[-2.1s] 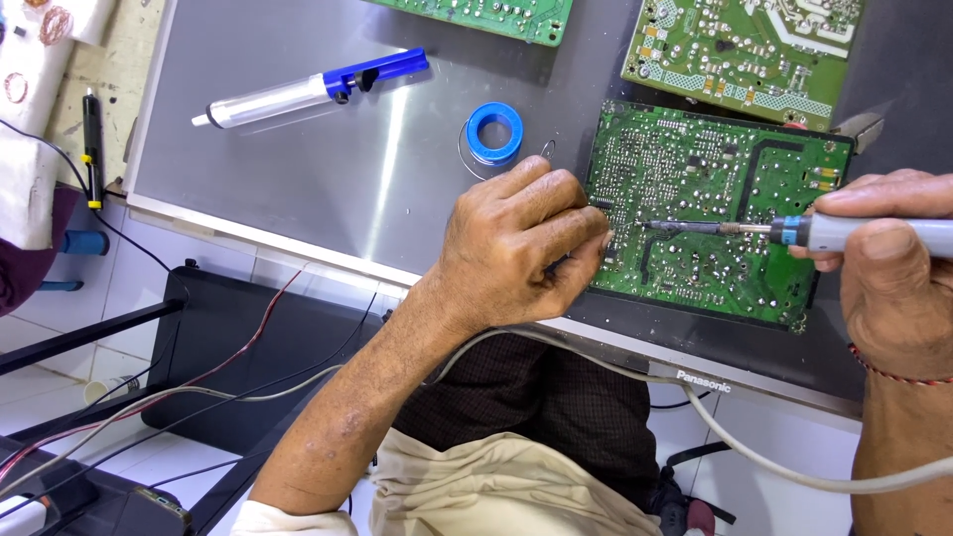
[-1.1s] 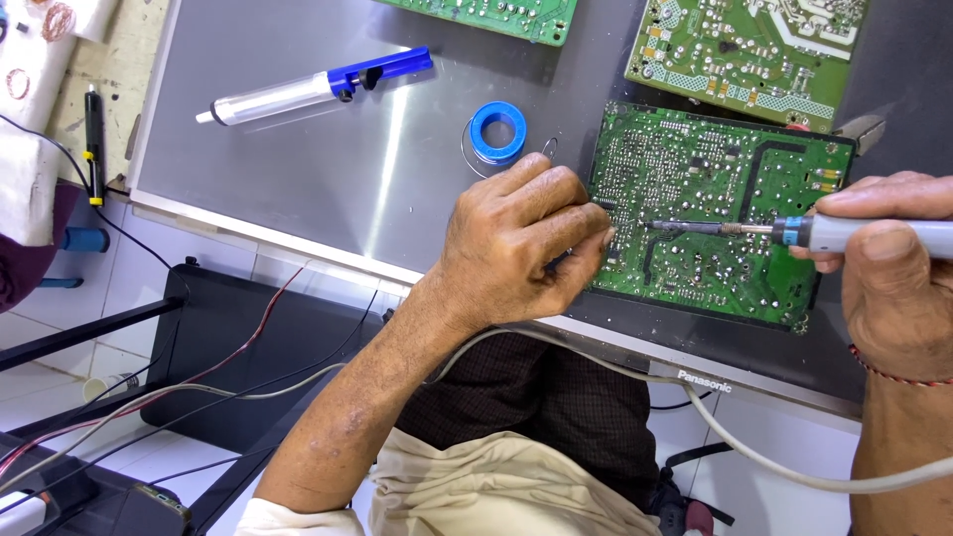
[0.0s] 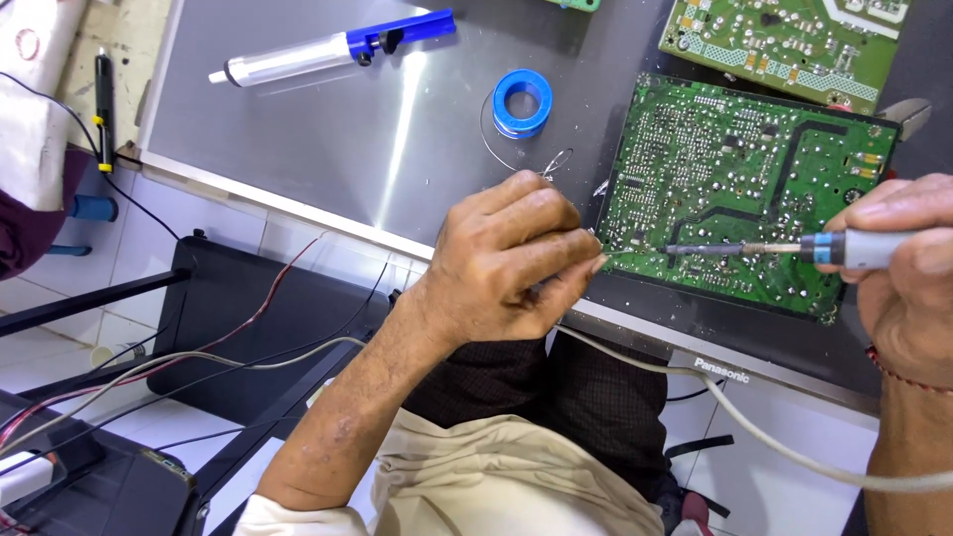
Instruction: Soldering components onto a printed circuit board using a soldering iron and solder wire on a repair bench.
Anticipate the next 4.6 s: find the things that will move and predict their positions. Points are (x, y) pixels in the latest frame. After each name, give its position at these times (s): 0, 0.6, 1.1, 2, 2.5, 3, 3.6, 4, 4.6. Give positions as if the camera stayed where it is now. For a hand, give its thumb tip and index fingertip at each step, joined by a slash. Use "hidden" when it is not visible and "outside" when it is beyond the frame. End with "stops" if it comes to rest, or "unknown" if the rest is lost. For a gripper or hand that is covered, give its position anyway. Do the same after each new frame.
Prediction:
grey soldering iron with blue collar: (831, 249) (819, 266) stops
left hand: (602, 251)/(594, 251) (620, 259)/(601, 252) (621, 257)/(603, 251) (619, 259)/(607, 254) (621, 261)/(605, 255) (621, 259)/(605, 257) (615, 258)/(603, 260) stops
right hand: (908, 251)/(862, 217) (894, 276)/(853, 248) (898, 272)/(841, 241) (897, 272)/(846, 238) (902, 268)/(847, 235) (902, 273)/(848, 239) (905, 272)/(852, 238) (903, 270)/(848, 237) (899, 271)/(844, 234)

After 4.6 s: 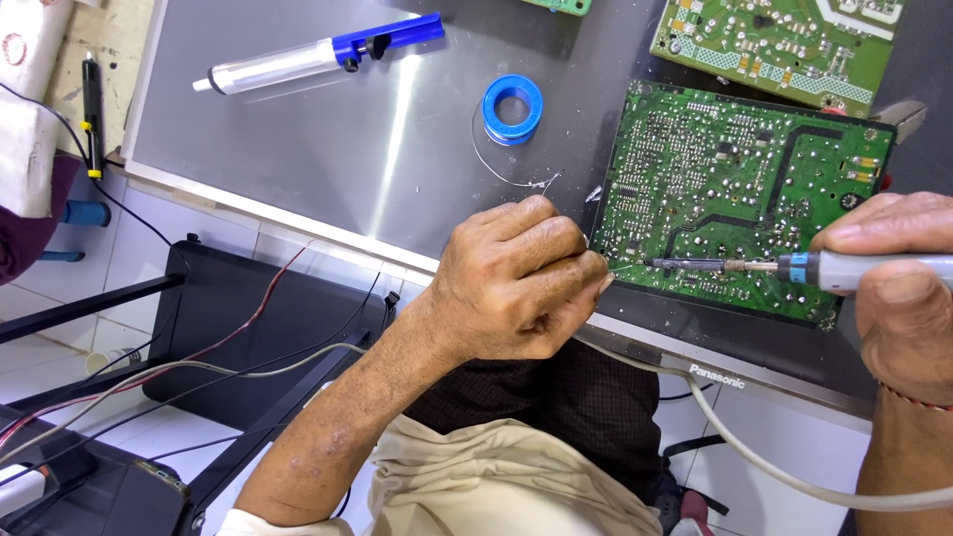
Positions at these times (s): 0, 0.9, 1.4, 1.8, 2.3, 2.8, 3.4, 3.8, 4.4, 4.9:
grey soldering iron with blue collar: (807, 268) (809, 265) (850, 235) outside (936, 215) (864, 211) (844, 213) (850, 213) (855, 211) (860, 223)
thin silver solder wire: (618, 268) (624, 268) (610, 248) (602, 242) (623, 158) (633, 173) (637, 171) (638, 172) (630, 166) (629, 171)
left hand: (601, 264)/(588, 272) (590, 262)/(596, 274) (586, 255)/(584, 234) (581, 250)/(578, 229) (610, 155)/(598, 149) (636, 173)/(620, 168) (637, 167)/(619, 171) (636, 168)/(623, 167) (627, 161)/(614, 160) (624, 168)/(613, 164)
right hand: (892, 276)/(837, 237) (887, 269)/(834, 233) (944, 235)/(889, 206) outside outside (952, 177)/(901, 189) (919, 179)/(888, 184) (932, 180)/(891, 186) (941, 184)/(891, 187) (939, 200)/(899, 199)

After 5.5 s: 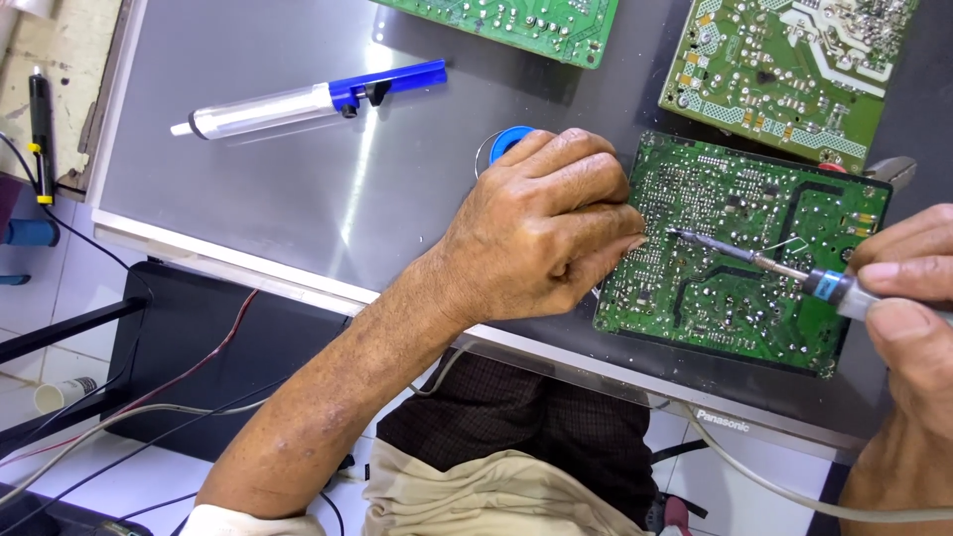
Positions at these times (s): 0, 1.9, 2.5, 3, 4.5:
grey soldering iron with blue collar: (834, 287) (913, 287) (881, 287) (836, 311) (819, 321)
thin silver solder wire: (654, 234) (615, 158) (612, 164) stops
left hand: (643, 227)/(635, 227) (585, 207)/(621, 183) (585, 213)/(619, 193) (613, 232)/(614, 199) (620, 237)/(614, 200)
right hand: (883, 301)/(872, 275) (943, 302)/(922, 311) (921, 359)/outside (879, 372)/(897, 340) (842, 383)/(865, 356)

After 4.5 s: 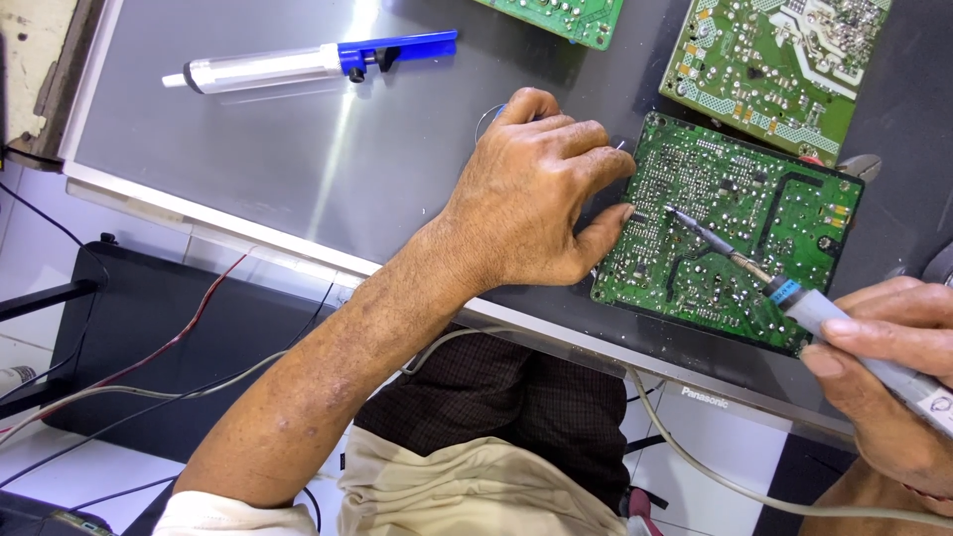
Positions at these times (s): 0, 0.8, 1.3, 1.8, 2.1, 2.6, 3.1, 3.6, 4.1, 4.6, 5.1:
grey soldering iron with blue collar: (797, 299) (881, 330) (798, 341) (796, 337) (795, 338) (793, 340) (781, 347) (782, 350) (783, 348) (781, 349) (932, 325)
right hand: (815, 356)/(837, 330) (922, 372)/(903, 373) (818, 393)/(848, 372) (815, 393)/(847, 369) (814, 394)/(839, 368) (809, 391)/(834, 369) (789, 410)/(808, 379) (789, 404)/(811, 386) (787, 403)/(814, 382) (788, 405)/(812, 383) (884, 358)/(913, 335)

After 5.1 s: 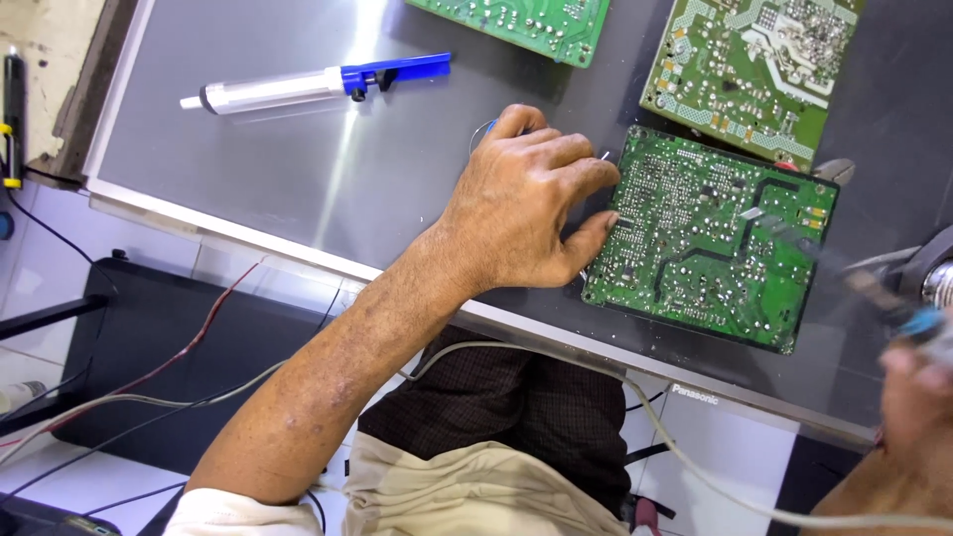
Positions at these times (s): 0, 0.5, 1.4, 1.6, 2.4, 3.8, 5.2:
grey soldering iron with blue collar: (920, 325) (933, 282) outside (948, 176) (942, 195) (926, 211) (915, 215)
thin silver solder wire: (605, 156) (609, 151) (627, 124) (631, 134) hidden (806, 202) (789, 213)
left hand: (609, 220)/(605, 184) (622, 210)/(615, 180) (618, 169)/(640, 150) (627, 185)/(639, 159) (793, 165)/(822, 182) (781, 192)/(791, 199) (750, 199)/(756, 216)

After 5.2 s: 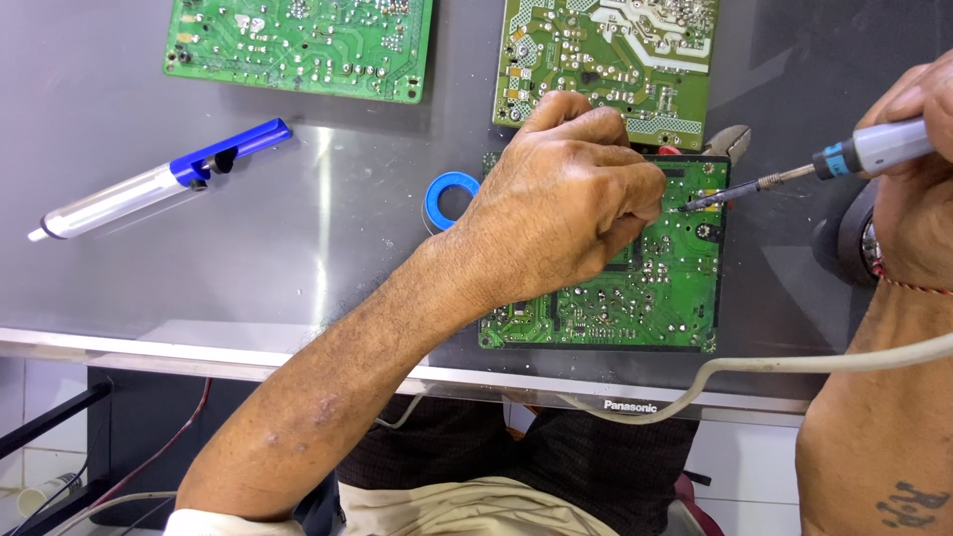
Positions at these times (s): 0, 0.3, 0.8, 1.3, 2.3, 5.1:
left hand: (628, 200)/(632, 222) (642, 196)/(635, 222) (628, 200)/(630, 227) (634, 200)/(631, 225) (630, 202)/(632, 221) (604, 164)/(621, 188)

